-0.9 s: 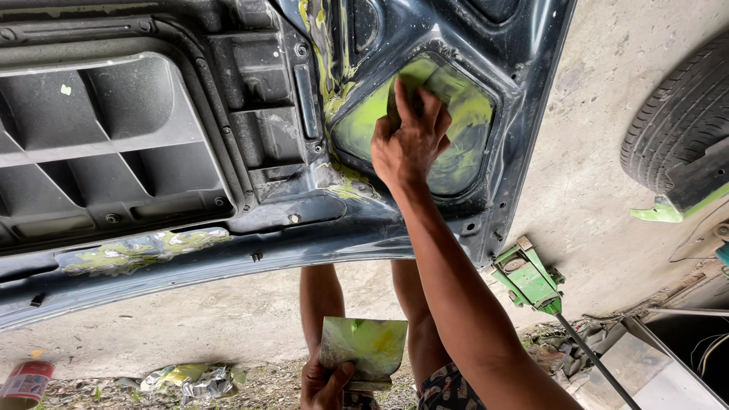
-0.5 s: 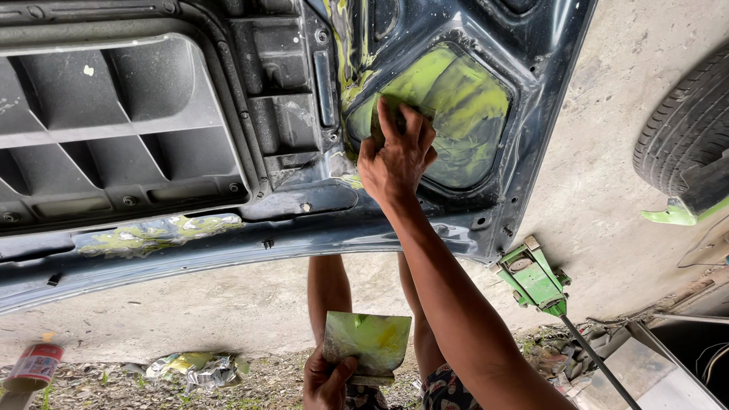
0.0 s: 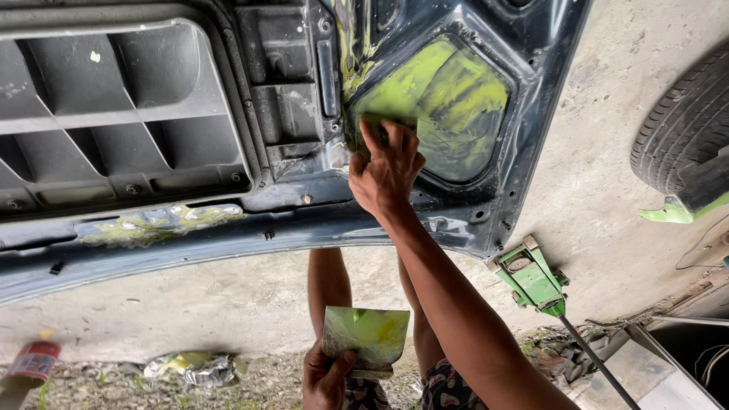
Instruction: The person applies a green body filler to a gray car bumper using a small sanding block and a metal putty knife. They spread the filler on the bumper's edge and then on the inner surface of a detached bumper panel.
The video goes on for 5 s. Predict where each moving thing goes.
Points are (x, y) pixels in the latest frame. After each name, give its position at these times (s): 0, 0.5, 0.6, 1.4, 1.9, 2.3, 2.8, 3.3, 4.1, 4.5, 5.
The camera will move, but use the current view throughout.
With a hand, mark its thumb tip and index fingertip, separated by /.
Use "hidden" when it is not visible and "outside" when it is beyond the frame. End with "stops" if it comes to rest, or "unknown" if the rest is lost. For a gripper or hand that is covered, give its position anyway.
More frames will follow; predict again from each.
wide metal putty knife: (366, 339) (354, 336) (356, 335) (371, 335) (364, 334) (360, 331) (367, 325) (359, 241) (338, 249) (332, 250) (342, 262)
small rectangular filler spreader: (385, 136) (464, 88) (465, 82) (437, 125) (489, 102) (476, 88) (445, 128) (413, 215) (466, 88) (462, 81) (431, 135)
left hand: (350, 352)/(347, 323) (339, 351)/(335, 324) (342, 351)/(337, 324) (357, 347)/(355, 325) (352, 349)/(346, 323) (349, 346)/(345, 321) (353, 338)/(352, 317) (355, 259)/(350, 233) (333, 270)/(331, 268) (329, 269)/(325, 263) (338, 278)/(334, 277)
right hand: (359, 159)/(361, 124) (436, 106)/(458, 64) (437, 100)/(459, 59) (413, 148)/(421, 107) (463, 124)/(481, 79) (449, 98)/(480, 65) (422, 147)/(431, 109) (411, 255)/(394, 215) (430, 105)/(461, 63) (428, 102)/(454, 60) (408, 158)/(416, 121)

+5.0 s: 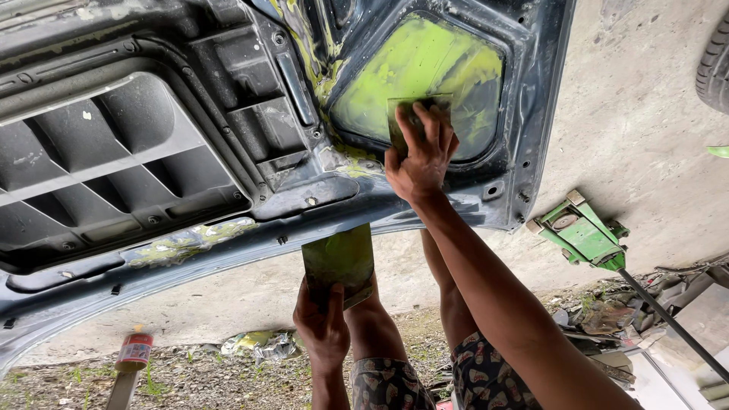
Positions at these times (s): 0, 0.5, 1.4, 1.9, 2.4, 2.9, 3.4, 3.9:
wide metal putty knife: (339, 269) (332, 273) (343, 269) (345, 274) (386, 270) (394, 289) (403, 268) (384, 285)
small rectangular filler spreader: (417, 123) (456, 81) (441, 80) (420, 125) (426, 252) (453, 216) (447, 277) (451, 281)
left hand: (336, 286)/(334, 284) (328, 291)/(325, 286) (337, 286)/(336, 280) (340, 290)/(337, 279) (373, 282)/(368, 271) (373, 306)/(367, 283) (381, 289)/(376, 269) (359, 299)/(377, 253)
right hand: (397, 150)/(398, 112) (423, 110)/(436, 58) (416, 106)/(414, 61) (402, 153)/(395, 117) (461, 274)/(425, 265) (458, 248)/(436, 233) (456, 285)/(458, 281) (467, 303)/(443, 298)

